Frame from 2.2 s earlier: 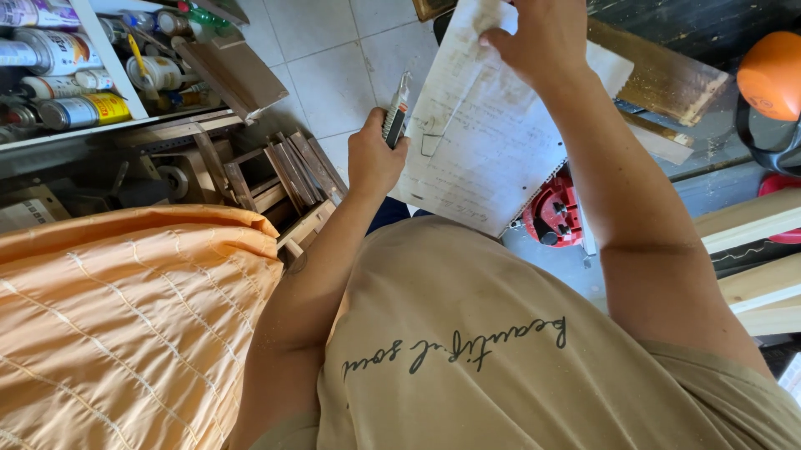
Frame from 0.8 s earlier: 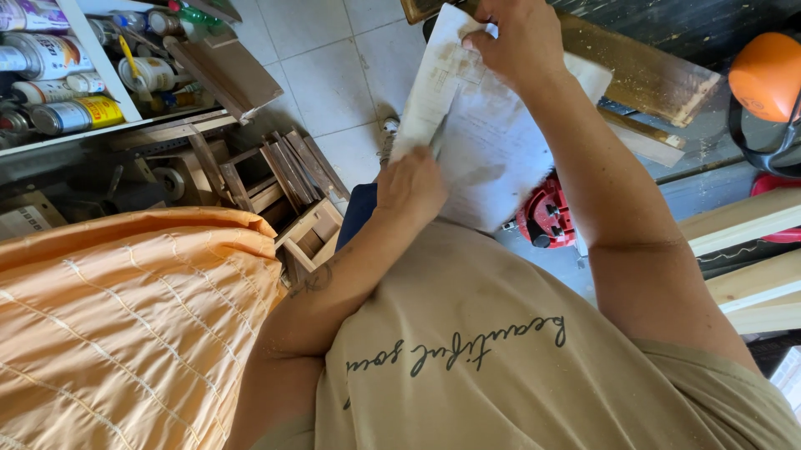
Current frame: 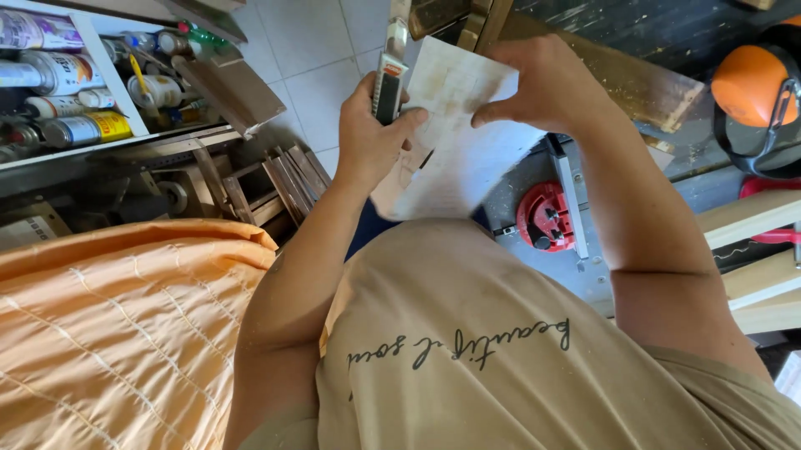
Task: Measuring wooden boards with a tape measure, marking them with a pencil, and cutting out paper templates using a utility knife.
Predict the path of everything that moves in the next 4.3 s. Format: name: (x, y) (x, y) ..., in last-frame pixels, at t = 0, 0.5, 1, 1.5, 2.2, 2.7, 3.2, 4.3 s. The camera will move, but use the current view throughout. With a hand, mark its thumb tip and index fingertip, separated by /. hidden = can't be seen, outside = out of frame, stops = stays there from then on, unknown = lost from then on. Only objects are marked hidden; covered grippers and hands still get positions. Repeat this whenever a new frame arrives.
utility knife: (390, 82) (308, 86) (220, 46) (170, 32) outside outside outside outside
large notebook paper sheet: (463, 140) (439, 125) (382, 126) (426, 129) (616, 180) (676, 185) (600, 154) (600, 154)
paper template strip: (411, 138) (357, 134) (284, 89) (227, 80) outside outside outside outside
left hand: (425, 110)/(405, 92) (361, 121)/(331, 109) (269, 105)/(249, 61) (209, 108)/(196, 62) outside outside outside outside
right hand: (476, 120)/(480, 91) (518, 122)/(515, 64) (400, 125)/(420, 88) (429, 141)/(464, 118) (659, 207)/(693, 199) (749, 224)/outside (394, 102)/(408, 85) outside

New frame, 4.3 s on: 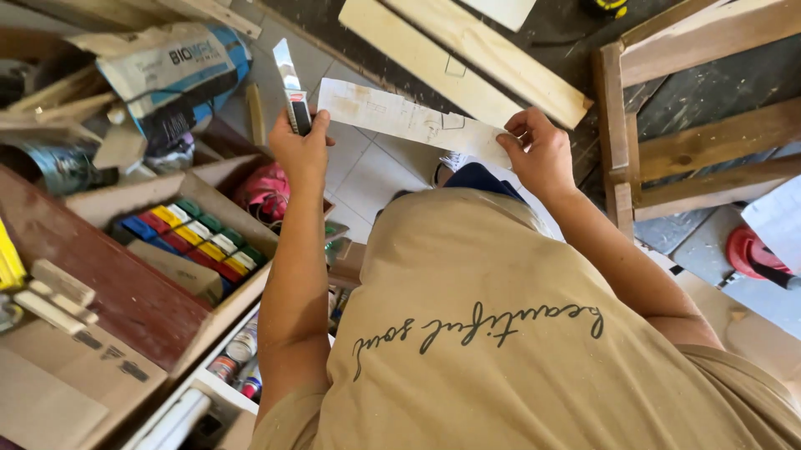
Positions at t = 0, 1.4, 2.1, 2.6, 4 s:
utility knife: (297, 103) (327, 0) outside outside outside
paper template strip: (416, 122) (417, 58) stops
left hand: (325, 114)/(318, 114) (341, 25)/(334, 27) (341, 24)/(333, 22) (340, 26)/(332, 22) (345, 22)/outside
right hand: (503, 141)/(511, 132) (473, 112)/(476, 94) (467, 113)/(467, 93) (467, 106)/(467, 90) (470, 114)/(474, 106)

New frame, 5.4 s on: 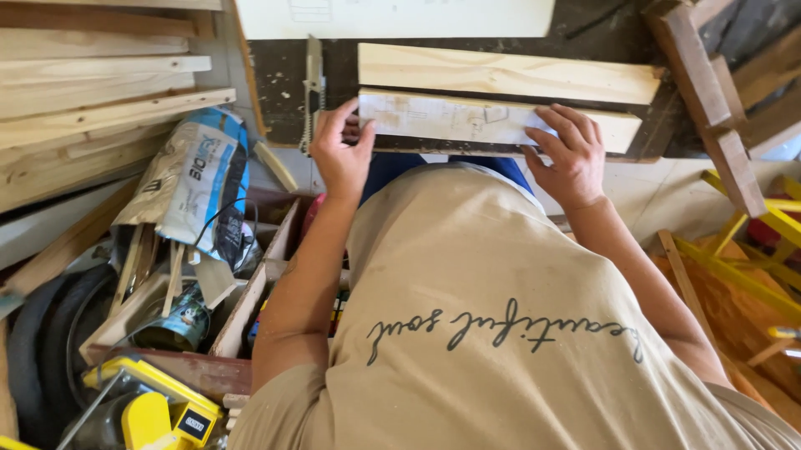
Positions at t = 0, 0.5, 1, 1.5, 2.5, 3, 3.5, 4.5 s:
left hand: (371, 121)/(356, 100) (371, 120)/(358, 107) (370, 117)/(358, 106) (365, 113)/(354, 109) (364, 111)/(359, 111) (384, 133)/(379, 110) (382, 126)/(382, 117) (384, 127)/(381, 119)

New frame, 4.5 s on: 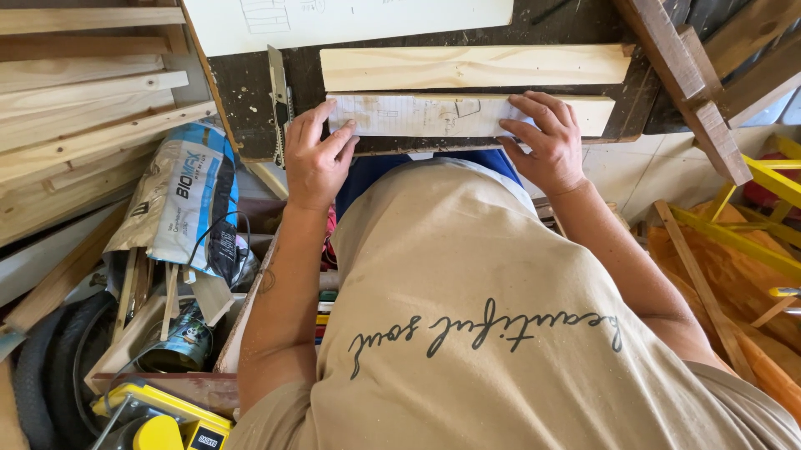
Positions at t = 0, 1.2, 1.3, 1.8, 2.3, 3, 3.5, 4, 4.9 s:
left hand: (356, 131)/(351, 124) (346, 129)/(351, 132) (346, 130)/(351, 132) (347, 129)/(351, 132) (347, 129)/(351, 131) (341, 130)/(346, 131) (338, 130)/(343, 133) (337, 130)/(342, 132) (349, 135)/(340, 118)
right hand: (502, 131)/(502, 124) (504, 135)/(504, 138) (504, 135)/(504, 138) (505, 134)/(504, 138) (505, 134)/(504, 137) (503, 134)/(498, 126) (501, 134)/(496, 127) (499, 138)/(492, 124) (487, 148)/(474, 112)

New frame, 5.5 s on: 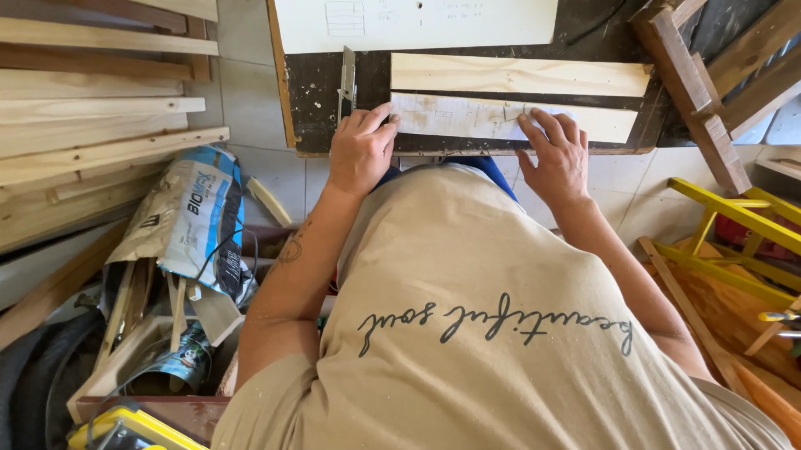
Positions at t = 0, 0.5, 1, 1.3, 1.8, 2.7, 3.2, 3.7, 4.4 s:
large notebook paper sheet: (767, 125) (767, 125) (767, 125) (767, 125) (767, 125) (767, 125) outside (715, 136) (645, 303)
paper template strip: (469, 117) (474, 119) (472, 122) (472, 122) (497, 109) (511, 93) (586, 151) (563, 197) (636, 323)
left hand: (390, 130)/(396, 120) (392, 134)/(397, 122) (387, 133)/(396, 124) (385, 137)/(393, 124) (423, 128)/(418, 128) (511, 50)/(514, 88) (604, 122)/(618, 68) (632, 111)/(600, 154) (645, 298)/(654, 269)
right hand: (523, 151)/(521, 118) (529, 143)/(524, 123) (528, 145)/(523, 124) (530, 144)/(523, 125) (558, 118)/(543, 113) (724, 60)/(790, 20) outside (728, 268)/outside (708, 341)/(689, 318)

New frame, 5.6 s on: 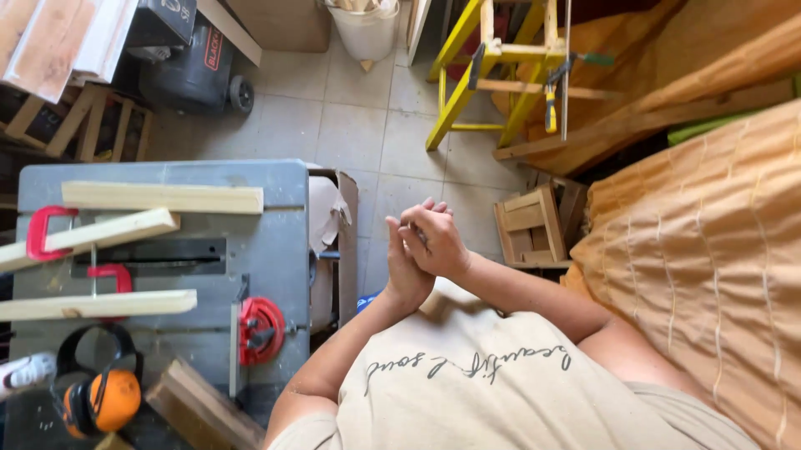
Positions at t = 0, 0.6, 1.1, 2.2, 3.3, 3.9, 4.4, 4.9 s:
large notebook paper sheet: hidden (402, 63) outside (130, 51) hidden hidden hidden hidden
paper template strip: hidden (406, 73) (303, 3) (135, 56) hidden hidden hidden hidden
left hand: (390, 221)/(428, 215) (421, 58)/(416, 78) outside/(312, 5) (137, 26)/(150, 56) (132, 208)/(122, 230) (121, 97)/(118, 115) (256, 78)/(263, 88) (428, 105)/(434, 114)
right hand: (405, 230)/(403, 227) (398, 43)/(379, 53) outside outside outside outside outside (301, 72)/(299, 73)

